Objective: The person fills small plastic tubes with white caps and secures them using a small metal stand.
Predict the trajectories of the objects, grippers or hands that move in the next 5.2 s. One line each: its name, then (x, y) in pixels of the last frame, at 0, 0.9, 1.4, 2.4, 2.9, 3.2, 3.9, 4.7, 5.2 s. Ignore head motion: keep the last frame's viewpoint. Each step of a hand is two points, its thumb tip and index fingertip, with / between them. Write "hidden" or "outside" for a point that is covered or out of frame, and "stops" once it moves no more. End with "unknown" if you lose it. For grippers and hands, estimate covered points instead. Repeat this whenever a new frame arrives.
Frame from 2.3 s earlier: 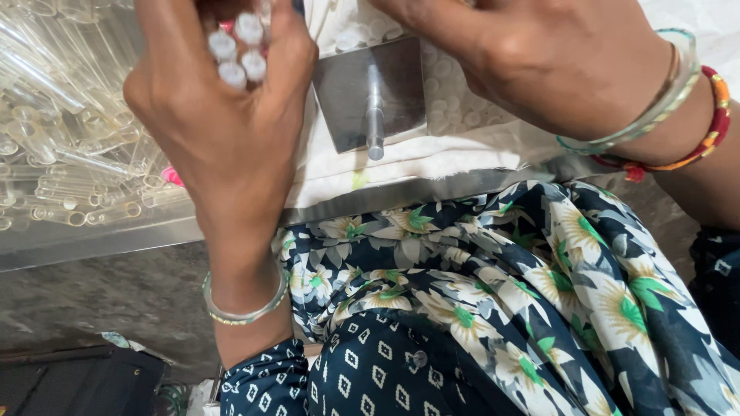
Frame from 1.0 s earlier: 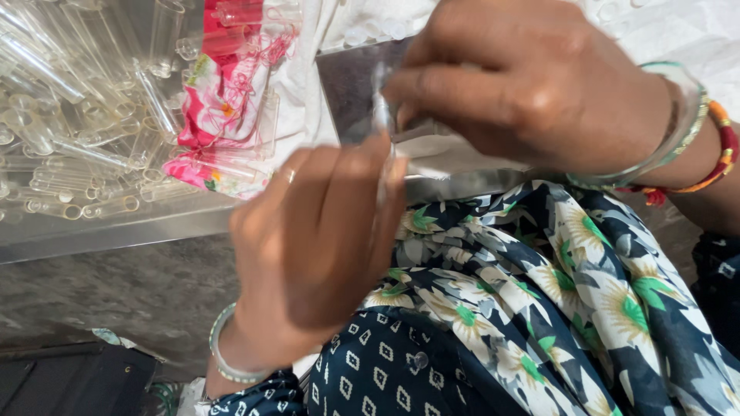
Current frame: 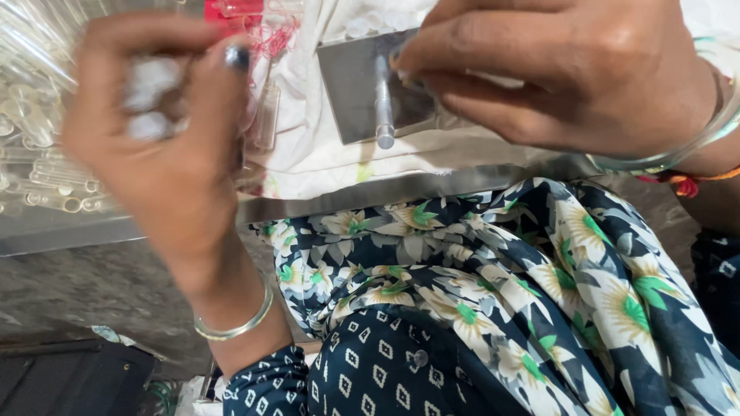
bunch of capped clear tubes: (153, 98) (344, 218) (406, 166) (206, 44) (324, 217) (359, 177) (92, 65) (255, 219) (407, 182)
clear plastic tube: hidden (373, 161) (393, 114) hidden hidden hidden hidden hidden hidden
clear plastic tube: hidden hidden hidden hidden (385, 153) (383, 128) hidden hidden hidden
clear plastic tube: hidden hidden hidden hidden hidden hidden hidden (329, 128) (393, 120)
left hand: (213, 66)/(184, 60) (375, 185)/(345, 157) (417, 134)/(392, 136) (224, 36)/outside (386, 182)/(353, 164) (401, 146)/(370, 137) (204, 21)/(162, 21) (308, 158)/(282, 154) (413, 154)/(388, 150)
right hand: (442, 83)/(420, 53) (411, 139)/(412, 113) (454, 76)/(438, 62) (429, 143)/(391, 135) (422, 133)/(421, 103) (456, 62)/(454, 43) (448, 56)/(440, 28) (419, 138)/(412, 132) (457, 79)/(447, 65)

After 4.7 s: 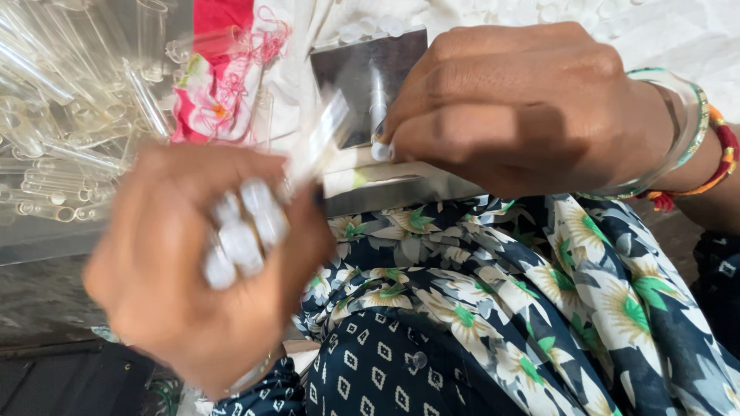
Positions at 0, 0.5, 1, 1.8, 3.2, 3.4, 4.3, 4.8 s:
bunch of capped clear tubes: (243, 233) (397, 191) (395, 174) (150, 17) (375, 231) (385, 203) hidden hidden
clear plastic tube: (317, 139) (381, 128) (388, 123) hidden hidden hidden hidden hidden
left hand: (296, 169)/(269, 166) (403, 162)/(376, 160) (420, 137)/(385, 130) (172, 2)/(138, 29) (398, 184)/(373, 170) (399, 152)/(384, 157) unknown
right hand: (409, 146)/(400, 142) (447, 84)/(435, 72) (467, 68)/(457, 54) (429, 132)/(404, 117) (427, 109)/(414, 76) (493, 51)/(460, 24) (444, 80)/(435, 46) (415, 158)/(396, 150)

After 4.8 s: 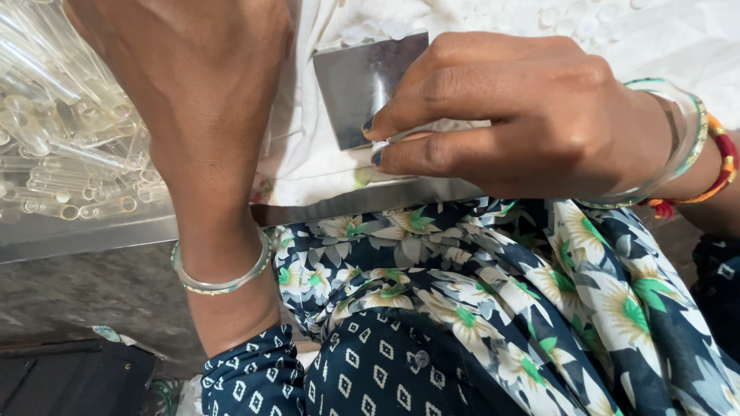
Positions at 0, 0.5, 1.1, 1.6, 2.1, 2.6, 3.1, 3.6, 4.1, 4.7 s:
bunch of capped clear tubes: hidden (200, 30) (364, 203) (352, 177) hidden hidden hidden hidden hidden hidden
right hand: (409, 158)/(389, 150) (405, 159)/(389, 148) (419, 123)/(408, 95) (488, 104)/(463, 58) (498, 108)/(470, 86) (488, 110)/(476, 97) (403, 102)/(398, 87) (507, 43)/(500, 26) outside outside

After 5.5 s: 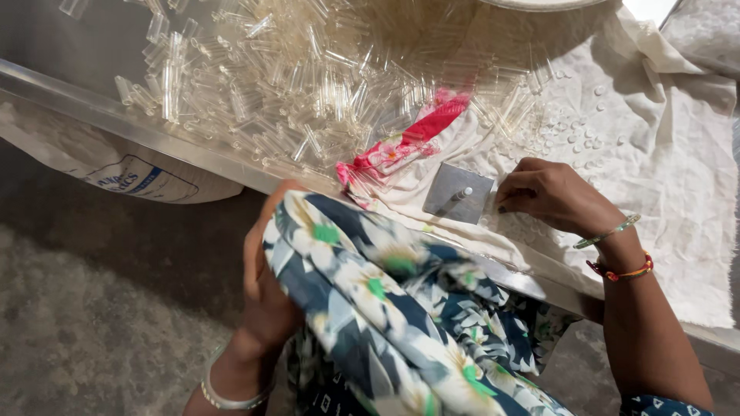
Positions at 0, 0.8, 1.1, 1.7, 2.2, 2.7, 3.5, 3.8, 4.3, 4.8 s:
handful of empty clear tubes: hidden hidden hidden hidden hidden hidden (266, 72) (282, 70) (310, 60) (313, 55)
left hand: (337, 236)/(318, 216) (467, 351)/(471, 332) (466, 358)/(471, 342) (466, 350)/(475, 343) (436, 307)/(447, 306) (252, 270)/(243, 225) (208, 101)/(154, 45) (261, 125)/(194, 22) (317, 127)/(274, 8) (320, 108)/outside
right hand: (505, 206)/(500, 197) (496, 206)/(492, 197) (494, 198)/(489, 187) (494, 196)/(487, 186) (503, 185)/(497, 174) (509, 188)/(500, 176) (370, 123)/(343, 33) (351, 121)/(321, 0) (341, 123)/(293, 2) (337, 113)/(295, 4)

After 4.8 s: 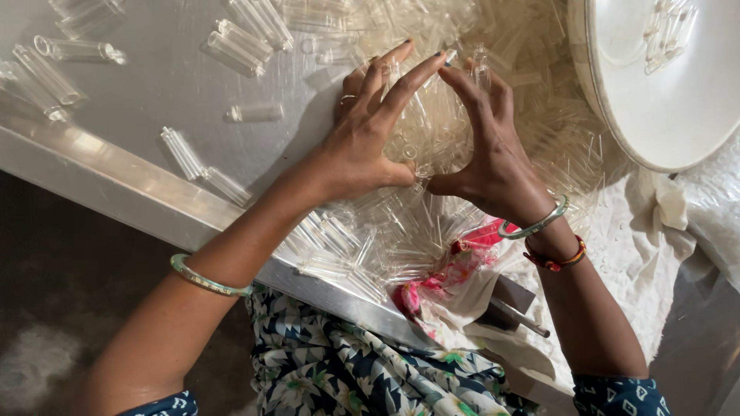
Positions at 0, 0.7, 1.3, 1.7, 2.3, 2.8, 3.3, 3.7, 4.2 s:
handful of empty clear tubes: (430, 125) (590, 228) (552, 226) (552, 226) hidden hidden hidden hidden hidden
left hand: (408, 178)/(441, 62) (547, 257)/(639, 189) (558, 294)/(606, 279) (587, 343)/(622, 342) (587, 288)/(589, 270) (531, 314)/(546, 287) (500, 230)/(519, 213) (537, 291)/(553, 273) (537, 307)/(554, 296)
right hand: (428, 192)/(448, 71) (539, 275)/(630, 193) (573, 265)/(596, 237) (570, 270)/(577, 263) (547, 277)/(546, 267) (550, 279)/(550, 262) (552, 277)/(552, 264) (547, 298)/(539, 284) (531, 295)/(529, 280)

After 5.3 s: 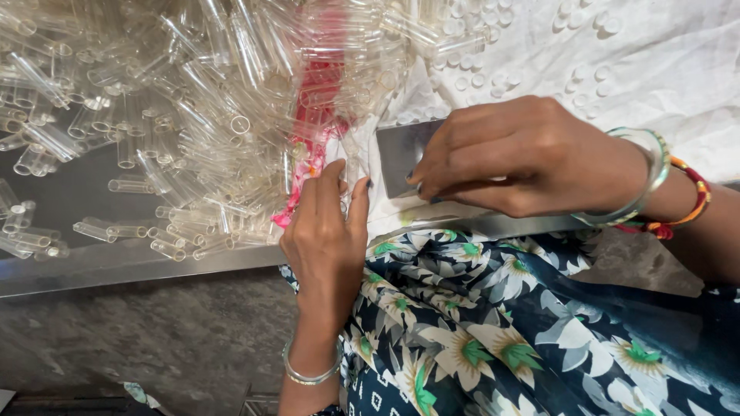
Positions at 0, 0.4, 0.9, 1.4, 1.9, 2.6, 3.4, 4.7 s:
bunch of capped clear tubes: hidden (349, 284) (402, 239) (403, 223) (361, 256) (384, 237) (410, 216) (343, 161)
clear plastic tube: hidden (396, 227) (416, 193) (412, 185) (389, 229) hidden hidden hidden
small white cap: (419, 187) (427, 191) (417, 209) (412, 199) hidden hidden hidden hidden
left hand: (363, 182)/(340, 162) (401, 235)/(379, 213) (432, 202)/(406, 203) (431, 188)/(401, 201) (380, 228)/(360, 210) (346, 149)/(329, 140) (429, 198)/(411, 190) (376, 136)/(354, 127)
right hand: (454, 195)/(435, 188) (453, 200)/(445, 181) (505, 127)/(485, 90) (486, 115)/(472, 104) (482, 110)/(469, 102) (452, 204)/(427, 195) (469, 145)/(459, 118) (447, 190)/(429, 170)

